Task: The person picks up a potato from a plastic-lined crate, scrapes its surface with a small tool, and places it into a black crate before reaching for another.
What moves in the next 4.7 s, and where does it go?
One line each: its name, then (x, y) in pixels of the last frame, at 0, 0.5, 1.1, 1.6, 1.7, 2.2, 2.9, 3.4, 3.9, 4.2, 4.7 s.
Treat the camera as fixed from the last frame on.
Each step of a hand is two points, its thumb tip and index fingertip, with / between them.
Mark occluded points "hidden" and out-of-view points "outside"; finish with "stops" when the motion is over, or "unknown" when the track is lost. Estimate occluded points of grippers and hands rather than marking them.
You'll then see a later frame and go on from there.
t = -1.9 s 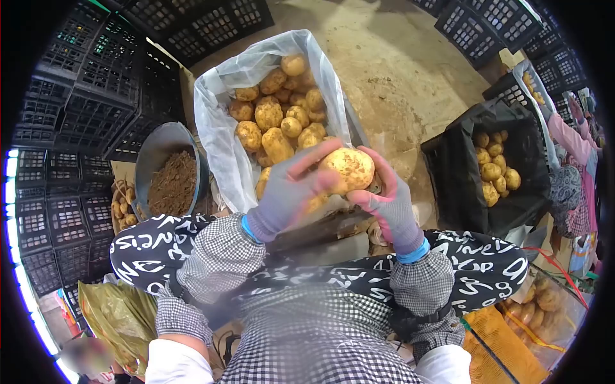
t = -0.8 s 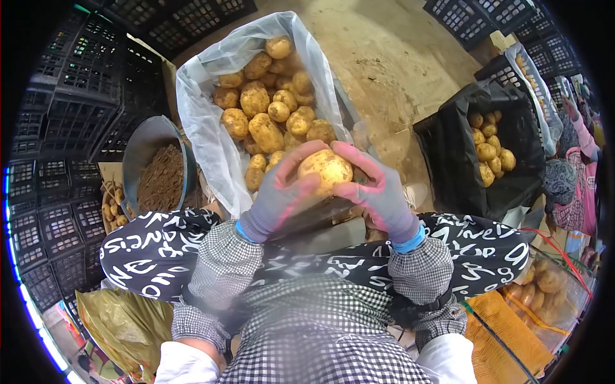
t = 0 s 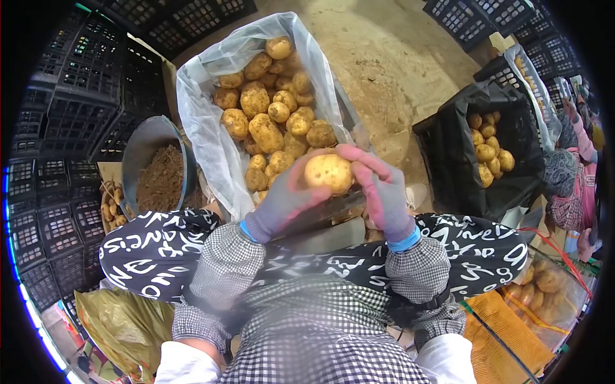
small knife with green cord: (360, 144) (353, 144) (366, 149) (336, 176) (366, 150) (460, 148) (351, 139) (345, 145) (333, 151) (355, 141) (354, 149)
oval yellow potato: (329, 174) (323, 170) (319, 172) (316, 172) (321, 170) (478, 141) (488, 158) stops
small round potato: (279, 112) (279, 112) (279, 112) (279, 112) (279, 112) (280, 110) (333, 160) (321, 174) (325, 178) (322, 162) (330, 181)
left hand: (330, 190)/(324, 151) (328, 196)/(317, 144) (330, 206)/(318, 145) (329, 202)/(319, 143) (332, 202)/(322, 142) (280, 118)/(282, 101) (321, 144)/(328, 149) (302, 157)/(318, 158) (311, 160)/(310, 160) (333, 182)/(319, 144) (342, 199)/(325, 157)
right hand: (347, 177)/(345, 146) (338, 182)/(337, 148) (371, 160)/(363, 136) (352, 181)/(343, 151) (368, 165)/(355, 147) (493, 150)/(476, 131) (332, 179)/(333, 144) (320, 200)/(330, 155) (333, 196)/(323, 164) (338, 171)/(331, 144) (346, 171)/(336, 158)

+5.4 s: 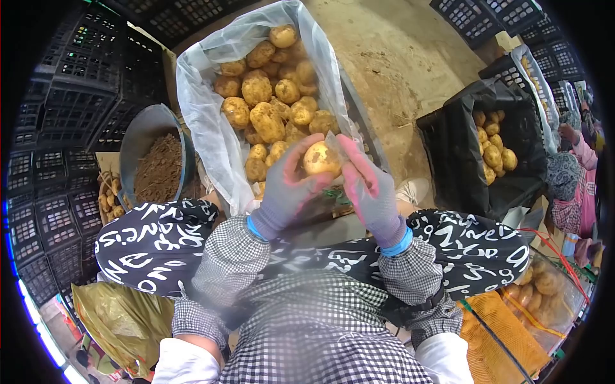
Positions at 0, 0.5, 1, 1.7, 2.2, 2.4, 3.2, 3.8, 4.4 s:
small knife with green cord: (335, 149) (331, 158) (358, 135) (375, 138) (355, 134) (358, 132) (372, 141) (400, 166) (443, 145)
small round potato: (322, 160) (320, 160) (322, 158) (335, 159) (336, 162) (338, 160) (341, 152) (412, 134) hidden
left hand: (331, 176)/(321, 136) (329, 179)/(319, 139) (319, 161)/(319, 135) (343, 195)/(333, 146) (311, 148)/(319, 159) (313, 150)/(315, 155) (336, 180)/(330, 135) (340, 102)/(334, 82) (299, 47)/(284, 41)
right hand: (345, 170)/(342, 141) (343, 175)/(337, 147) (341, 172)/(349, 134) (338, 188)/(348, 134) (333, 183)/(341, 140) (343, 182)/(344, 137) (371, 158)/(372, 127) (439, 138)/(416, 126) (459, 131)/(446, 114)

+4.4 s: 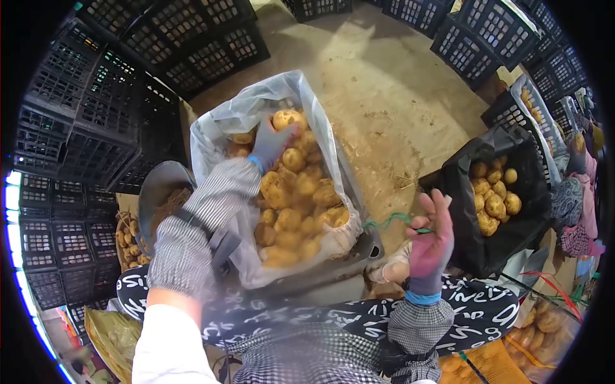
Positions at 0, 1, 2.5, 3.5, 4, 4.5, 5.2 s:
small knife with green cord: (426, 227) (351, 231) (354, 227) (326, 249) (325, 258) (334, 262) (354, 241)
large oval potato: (288, 121) (317, 252) (320, 249) (125, 298) (117, 367) hidden hidden
left hand: (298, 128)/(286, 117) (306, 257)/(309, 227) (320, 272)/(312, 224) (135, 321)/(108, 280) (111, 362)/(109, 361) (109, 350)/(105, 349) (105, 331)/(98, 326)
right hand: (441, 214)/(433, 193) (318, 280)/(332, 227) (356, 246)/(340, 225) (335, 248)/(325, 222) (333, 251)/(327, 225) (341, 252)/(334, 227) (355, 247)/(347, 227)

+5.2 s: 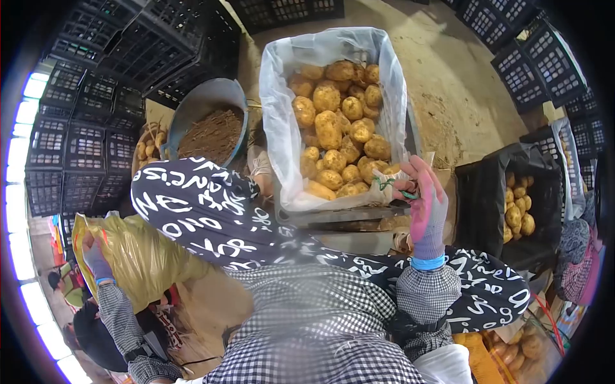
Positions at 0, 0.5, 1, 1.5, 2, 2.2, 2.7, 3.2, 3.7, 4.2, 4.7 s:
small knife with green cord: (423, 171) (435, 159) (438, 157) (406, 158) (421, 188) (424, 184) (431, 172) (438, 159) (439, 172) (412, 171) (407, 170)
round yellow potato: hidden hidden hidden (381, 168) (427, 162) (564, 236) hidden hidden hidden hidden hidden
long yellow potato: (320, 190) (320, 190) (320, 190) (320, 190) (320, 190) (322, 195) (350, 153) (397, 178) (391, 174) (384, 170) (382, 171)
left hand: (95, 237)/(89, 231) (279, 137)/(285, 116) (324, 204)/(320, 187) (372, 145)/(385, 147) (346, 152)/(342, 143) (313, 194)/(311, 185) (343, 161)/(342, 159) (375, 162)/(385, 198) (376, 149)/(393, 169) (372, 148)/(386, 163) (370, 152)/(382, 168)
right hand: (426, 173)/(416, 159) (430, 170)/(424, 156) (430, 169)/(423, 157) (378, 182)/(391, 157) (445, 182)/(429, 159) (555, 242)/(555, 214) (560, 296)/(568, 281) (423, 181)/(422, 157) (432, 180)/(441, 156) (404, 190)/(411, 158) (404, 191)/(408, 163)

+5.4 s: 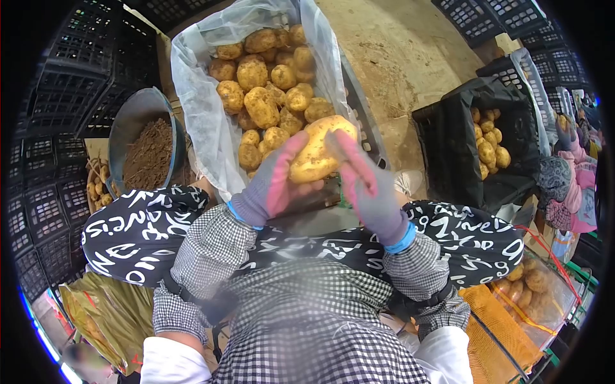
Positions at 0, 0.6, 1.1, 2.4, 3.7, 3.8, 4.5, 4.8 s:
small knife with green cord: (335, 149) (338, 146) (313, 162) (387, 121) (354, 124) (352, 122) (359, 135) (342, 142)
long yellow potato: (320, 150) (316, 156) (318, 162) (316, 148) (316, 162) (316, 159) (321, 145) (319, 142)
left hand: (298, 131)/(316, 140) (297, 137)/(306, 139) (301, 163)/(308, 142) (319, 157)/(315, 131) (303, 148)/(310, 130) (304, 146)/(314, 131) (311, 144)/(313, 127) (314, 145)/(311, 125)
right hand: (345, 166)/(345, 130) (344, 164)/(341, 134) (333, 171)/(326, 142) (375, 145)/(365, 124) (331, 188)/(338, 137) (335, 183)/(339, 136) (355, 163)/(350, 131) (353, 160)/(349, 129)

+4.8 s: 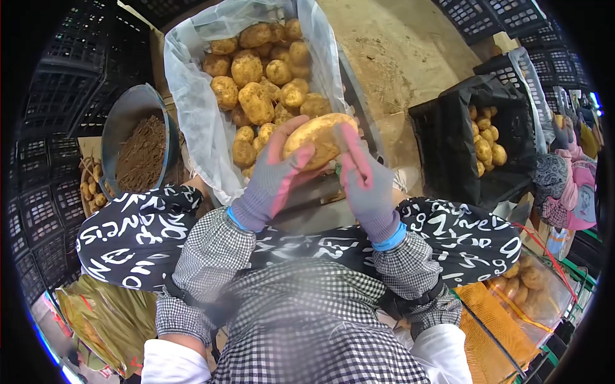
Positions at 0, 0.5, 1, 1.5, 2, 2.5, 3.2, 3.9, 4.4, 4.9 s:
small knife with green cord: (340, 140) (330, 143) (315, 151) (309, 154) (316, 153) (336, 143) (356, 126) (377, 110) (366, 111) (351, 125)
long yellow potato: (318, 141) (319, 143) (321, 140) (321, 140) (320, 143) (322, 144) (324, 146) (335, 145) (327, 150) (327, 160)
left hand: (312, 143)/(308, 122) (314, 147)/(308, 123) (299, 136)/(308, 122) (294, 135)/(308, 124) (302, 139)/(307, 126) (296, 137)/(310, 126) (302, 139)/(312, 126) (319, 167)/(310, 104) (324, 180)/(314, 121) (324, 180)/(325, 139)
right hand: (351, 158)/(348, 126) (352, 161)/(344, 128) (338, 168)/(328, 136) (331, 170)/(325, 139) (335, 169)/(331, 137) (346, 157)/(345, 126) (358, 147)/(358, 119) (364, 170)/(358, 116) (334, 174)/(348, 122) (356, 146)/(340, 144)

